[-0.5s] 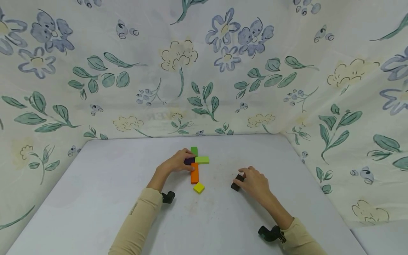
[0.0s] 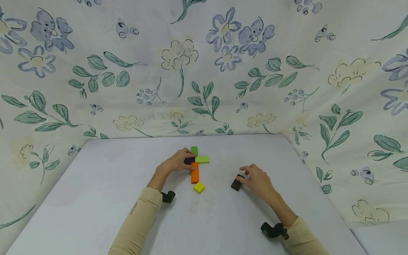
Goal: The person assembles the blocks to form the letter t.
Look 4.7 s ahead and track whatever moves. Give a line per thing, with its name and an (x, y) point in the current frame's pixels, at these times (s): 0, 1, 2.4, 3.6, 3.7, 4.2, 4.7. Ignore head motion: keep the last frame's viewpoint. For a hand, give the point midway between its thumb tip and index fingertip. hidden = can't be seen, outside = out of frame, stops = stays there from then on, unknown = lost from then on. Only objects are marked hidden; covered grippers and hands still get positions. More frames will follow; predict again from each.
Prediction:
right hand: (232, 175) (232, 180) (232, 182) (233, 180) (233, 180) (231, 181) (228, 182)

